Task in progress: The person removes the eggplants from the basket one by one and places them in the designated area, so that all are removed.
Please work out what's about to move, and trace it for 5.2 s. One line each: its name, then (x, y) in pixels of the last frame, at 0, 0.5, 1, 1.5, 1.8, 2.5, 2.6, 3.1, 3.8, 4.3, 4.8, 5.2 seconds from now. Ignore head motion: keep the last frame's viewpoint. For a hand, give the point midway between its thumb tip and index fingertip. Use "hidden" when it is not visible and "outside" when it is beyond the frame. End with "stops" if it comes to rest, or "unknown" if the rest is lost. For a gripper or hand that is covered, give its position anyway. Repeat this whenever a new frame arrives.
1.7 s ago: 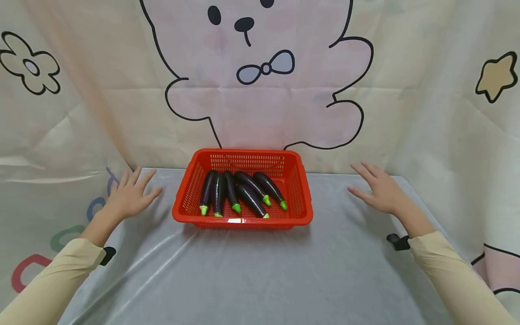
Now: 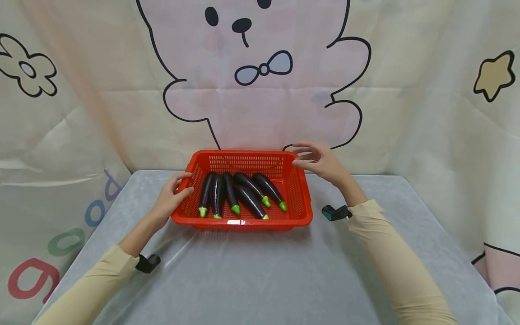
dark purple eggplant: (270, 190) (270, 190) (270, 190) (270, 190) (270, 190) (270, 190) (270, 190) (269, 188) (264, 170) (274, 160) (290, 155) (301, 156)
right hand: (298, 154) (277, 153) (266, 154) (261, 156) (260, 161) (261, 171) (261, 172) (263, 176) (260, 155) (273, 140) (294, 133) (307, 133)

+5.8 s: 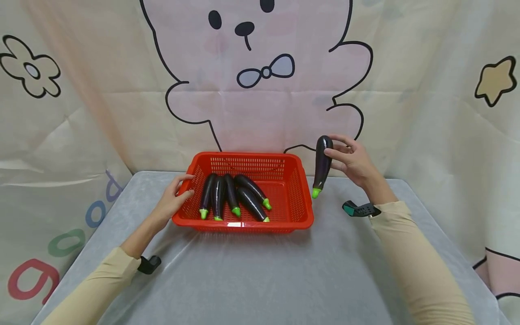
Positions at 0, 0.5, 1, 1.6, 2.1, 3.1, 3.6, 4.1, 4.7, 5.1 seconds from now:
dark purple eggplant: (323, 165) (329, 172) (326, 178) (317, 187) (314, 191) (305, 187) stops
right hand: (330, 144) (337, 152) (335, 159) (323, 171) (320, 177) (336, 172) (340, 161) (328, 156) (304, 151) (288, 146)

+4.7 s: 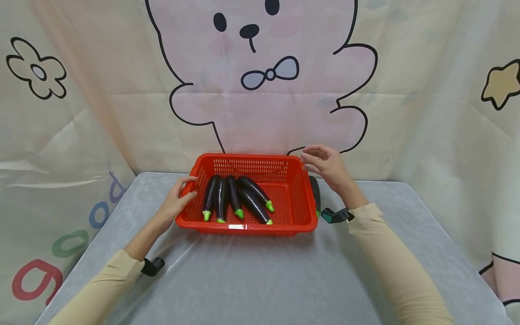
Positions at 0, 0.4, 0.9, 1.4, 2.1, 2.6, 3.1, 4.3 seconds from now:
dark purple eggplant: (256, 190) (256, 190) (256, 190) (256, 190) (256, 190) (256, 190) (256, 190) (263, 177)
right hand: (308, 154) (291, 148) (271, 151) (261, 158) (254, 172) (252, 180) (250, 182) (259, 164)

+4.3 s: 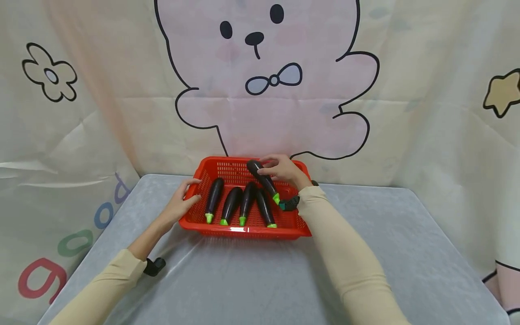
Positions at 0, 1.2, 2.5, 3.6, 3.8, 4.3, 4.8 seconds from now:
dark purple eggplant: (265, 181) (283, 167) (324, 171) (348, 190) (344, 195) (337, 199) (333, 201)
right hand: (262, 168) (285, 152) (331, 157) (354, 177) (351, 183) (343, 188) (340, 190)

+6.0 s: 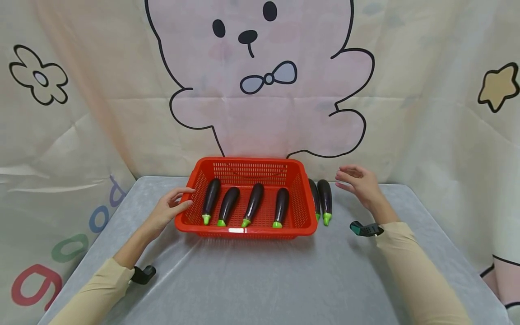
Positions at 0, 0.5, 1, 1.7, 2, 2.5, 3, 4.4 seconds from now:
right hand: (343, 171) (327, 161) (308, 156) (280, 160) (272, 162) (259, 167) (257, 174) (253, 187)

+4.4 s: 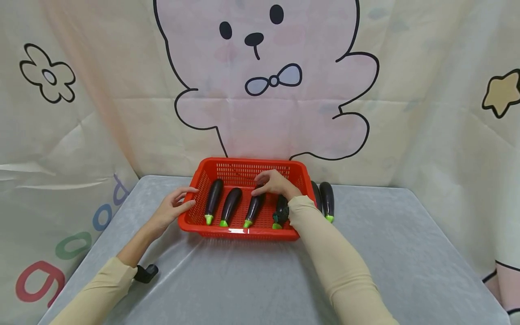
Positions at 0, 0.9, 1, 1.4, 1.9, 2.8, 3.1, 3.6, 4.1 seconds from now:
dark purple eggplant: (255, 206) (256, 206) (255, 206) (255, 205) (254, 204) (256, 194) (262, 185) (279, 177) (303, 178)
right hand: (256, 188) (256, 192) (256, 191) (255, 191) (253, 190) (258, 175) (265, 167) (283, 158) (310, 155)

